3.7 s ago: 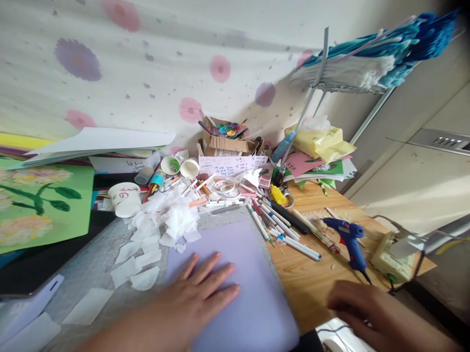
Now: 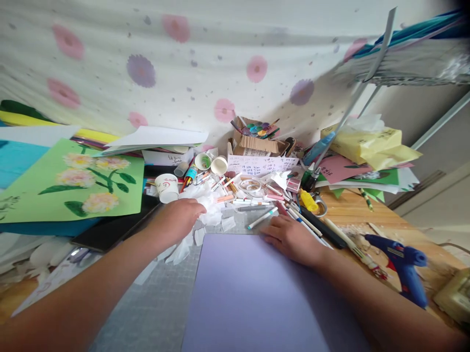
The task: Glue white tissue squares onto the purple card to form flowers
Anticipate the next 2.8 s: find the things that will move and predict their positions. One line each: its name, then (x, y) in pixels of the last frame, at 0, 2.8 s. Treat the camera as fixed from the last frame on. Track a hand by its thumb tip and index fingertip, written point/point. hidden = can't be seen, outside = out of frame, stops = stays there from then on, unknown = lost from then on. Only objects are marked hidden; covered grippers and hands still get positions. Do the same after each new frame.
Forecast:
blue hot glue gun: (400, 260) (268, 246)
right hand: (267, 239)/(263, 238) (269, 270)/(268, 260)

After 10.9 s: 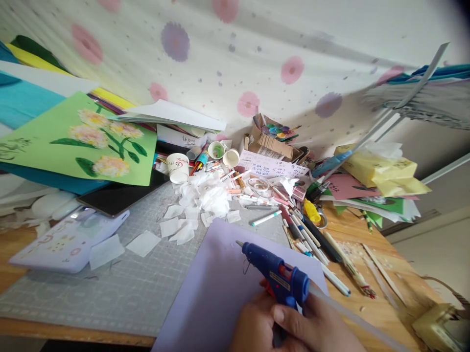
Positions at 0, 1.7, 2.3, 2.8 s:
blue hot glue gun: (278, 274) hidden (271, 270) (265, 276)
left hand: (303, 340)/(306, 306) (225, 335)/(223, 338) (224, 333)/(223, 336) (221, 321)/(220, 341)

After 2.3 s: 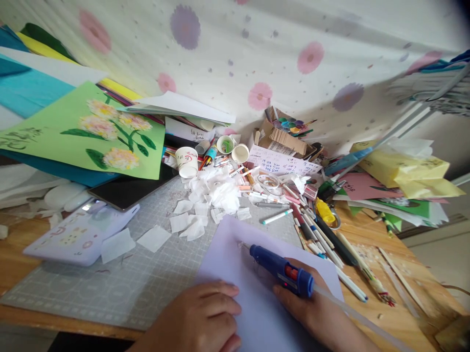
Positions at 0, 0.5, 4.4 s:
blue hot glue gun: (284, 271) (279, 277) (289, 263)
left hand: (237, 334)/(236, 337) (235, 324)/(235, 344) (277, 339)/(269, 341)
right hand: (275, 285)/(274, 273) (275, 293)/(270, 295) (282, 279)/(277, 267)

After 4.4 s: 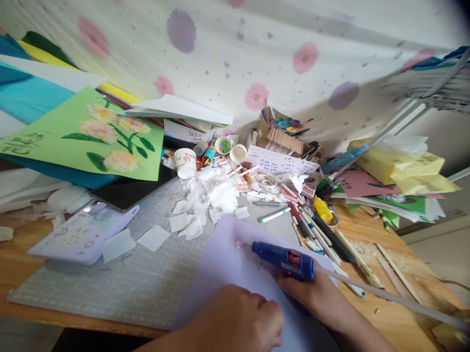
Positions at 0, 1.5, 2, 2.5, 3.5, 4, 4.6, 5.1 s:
blue hot glue gun: (286, 260) (288, 264) (286, 266) (284, 268) (277, 274) (277, 272) (280, 273) (281, 269)
left hand: (274, 333)/(266, 335) (254, 351)/(253, 351) (255, 344)/(252, 346) (265, 347)/(254, 348) (259, 351)/outside unknown
right hand: (279, 275)/(274, 264) (285, 282)/(282, 277) unknown

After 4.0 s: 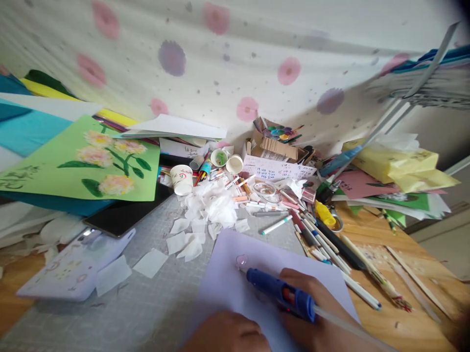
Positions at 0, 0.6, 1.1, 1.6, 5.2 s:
blue hot glue gun: (283, 292) (287, 293) (287, 289) (289, 284) (432, 289)
right hand: (292, 316)/(282, 320) (296, 316)/(295, 323) (300, 314)/(301, 314) (302, 309)/(302, 306) outside/(292, 351)

